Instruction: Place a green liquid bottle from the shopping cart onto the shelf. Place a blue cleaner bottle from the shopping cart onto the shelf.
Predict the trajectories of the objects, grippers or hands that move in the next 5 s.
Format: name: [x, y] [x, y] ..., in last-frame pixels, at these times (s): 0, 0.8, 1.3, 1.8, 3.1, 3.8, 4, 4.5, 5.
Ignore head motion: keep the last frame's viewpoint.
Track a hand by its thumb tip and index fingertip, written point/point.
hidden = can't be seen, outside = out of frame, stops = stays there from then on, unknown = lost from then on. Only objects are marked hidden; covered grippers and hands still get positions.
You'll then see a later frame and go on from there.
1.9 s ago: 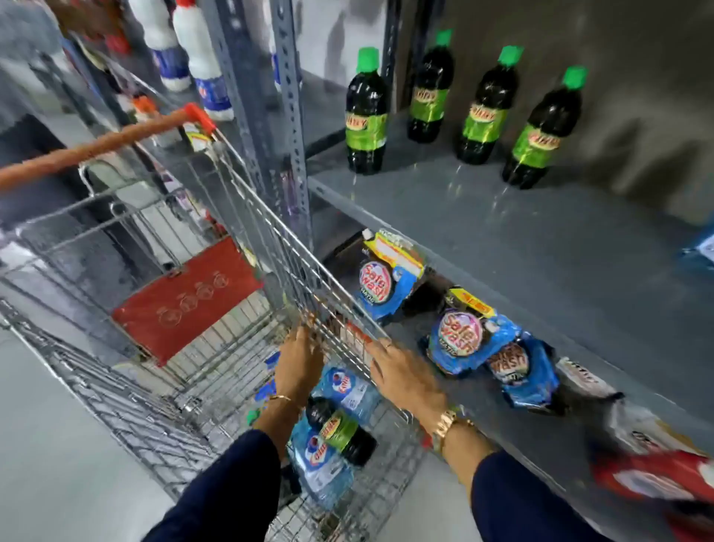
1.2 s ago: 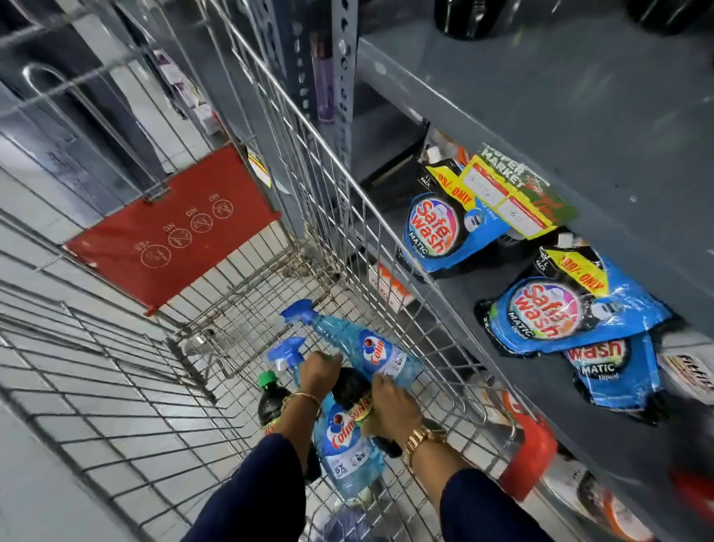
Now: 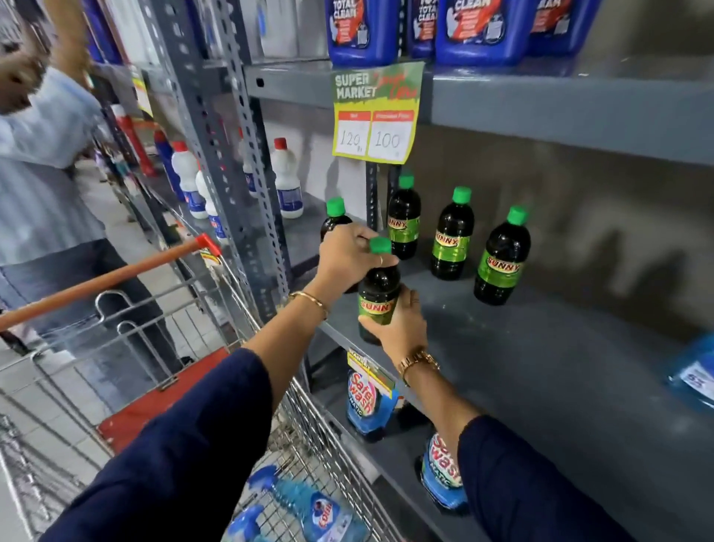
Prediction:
dark bottle with green cap and label: [378, 296] [393, 277] stops
blue Colin spray bottle: [250, 529] [250, 529] [250, 529] outside [322, 436] outside outside outside outside
left hand: [397, 261]/[379, 245] [337, 292]/[327, 288] unknown
right hand: [360, 318]/[392, 290] [370, 348]/[377, 327] outside outside [347, 443]/[382, 404] outside outside outside [678, 529]/[702, 503]

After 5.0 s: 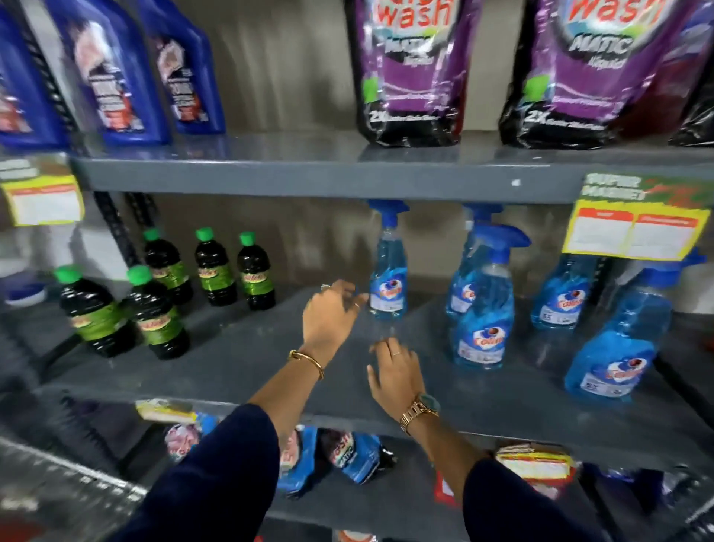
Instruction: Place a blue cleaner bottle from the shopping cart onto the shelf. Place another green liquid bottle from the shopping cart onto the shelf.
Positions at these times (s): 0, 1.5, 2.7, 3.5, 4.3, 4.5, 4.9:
dark bottle with green cap and label: hidden outside [166, 346] [238, 310] stops
left hand: [366, 295]/[353, 290] outside [174, 315]/[150, 312] [244, 290]/[220, 281] [62, 443]/[62, 437] [3, 537]/[2, 538] outside
right hand: [368, 384]/[372, 363] outside [148, 391]/[180, 354] [233, 346]/[259, 326] [101, 476]/[106, 478] outside outside

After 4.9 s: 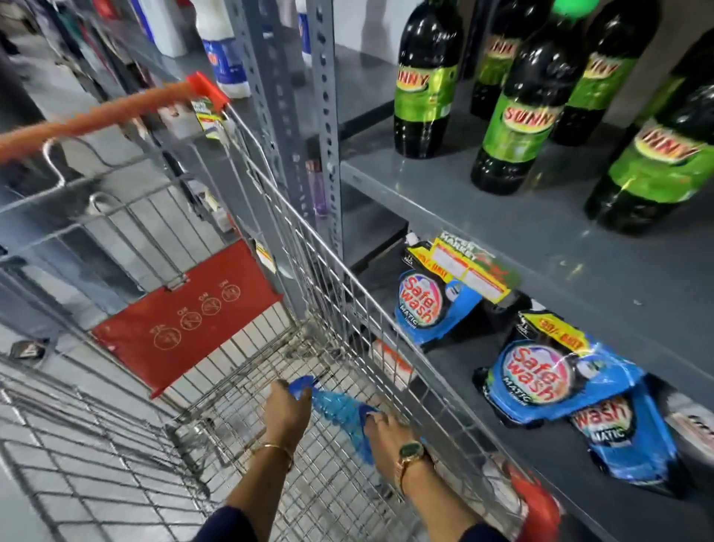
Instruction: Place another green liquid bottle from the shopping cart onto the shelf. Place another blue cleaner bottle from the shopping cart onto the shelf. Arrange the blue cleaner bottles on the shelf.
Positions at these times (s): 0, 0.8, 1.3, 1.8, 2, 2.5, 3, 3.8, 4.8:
blue Colin spray bottle: [344, 413] [344, 412] [316, 336] outside outside outside outside outside outside
left hand: [308, 388]/[290, 387] [320, 397]/[321, 398] [278, 308]/[270, 313] outside outside outside outside outside outside
right hand: [379, 450]/[374, 408] [372, 440]/[382, 389] [380, 385]/[386, 296] outside outside outside outside outside outside

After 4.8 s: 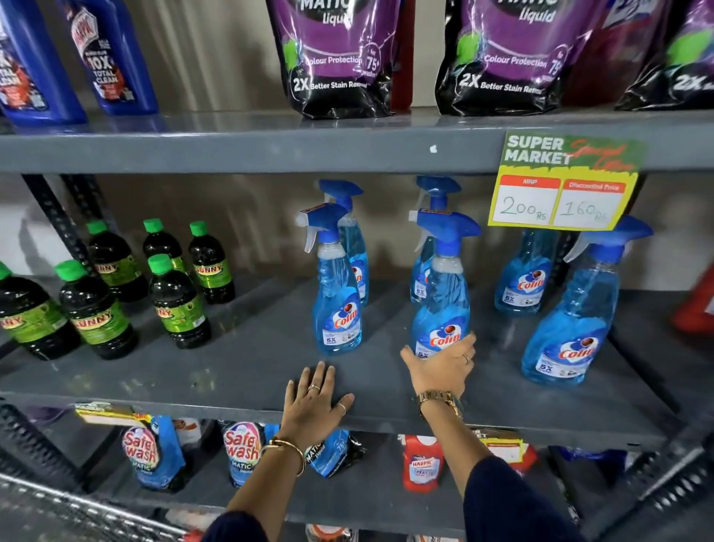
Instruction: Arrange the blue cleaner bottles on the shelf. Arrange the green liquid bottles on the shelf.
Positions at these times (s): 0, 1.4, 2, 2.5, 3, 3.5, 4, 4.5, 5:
blue Colin spray bottle: [336, 293] [338, 290] [340, 297] [341, 295] [340, 301] [335, 310] stops
left hand: [349, 392]/[330, 362] [300, 398]/[265, 361] [301, 398]/[264, 363] [299, 398]/[264, 361] [299, 398]/[263, 361] [251, 391]/[205, 365] [194, 390]/[137, 367] [191, 397]/[135, 366] [193, 397]/[135, 366]
right hand: [405, 346]/[469, 334] [313, 349]/[360, 317] [313, 349]/[358, 335] [308, 341]/[368, 321] [307, 352]/[371, 326] [279, 369]/[291, 334] [203, 357]/[228, 328] [160, 342]/[204, 317] [158, 350]/[189, 320]

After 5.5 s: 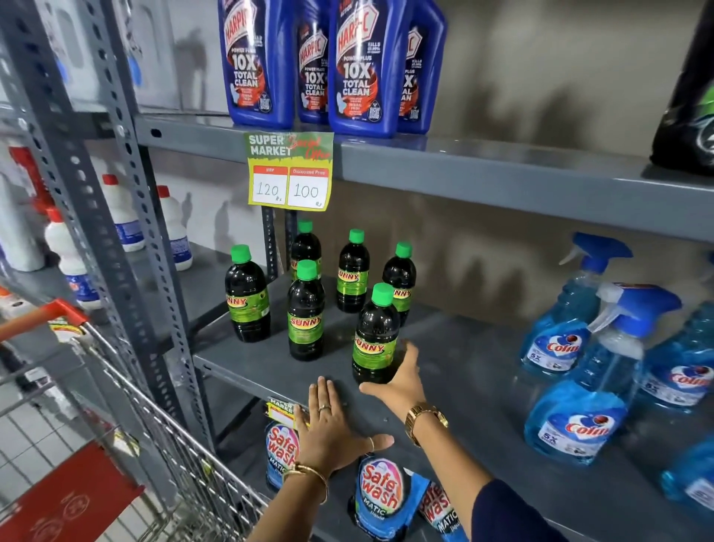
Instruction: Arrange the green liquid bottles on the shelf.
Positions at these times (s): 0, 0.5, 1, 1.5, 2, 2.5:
left hand: [393, 433]/[326, 376] [351, 421]/[291, 377] [290, 389]/[250, 365] stops
right hand: [363, 386]/[397, 341] [361, 391]/[358, 372] [308, 373]/[331, 337] [299, 351]/[327, 323] [285, 350]/[313, 334] [289, 362]/[319, 339]

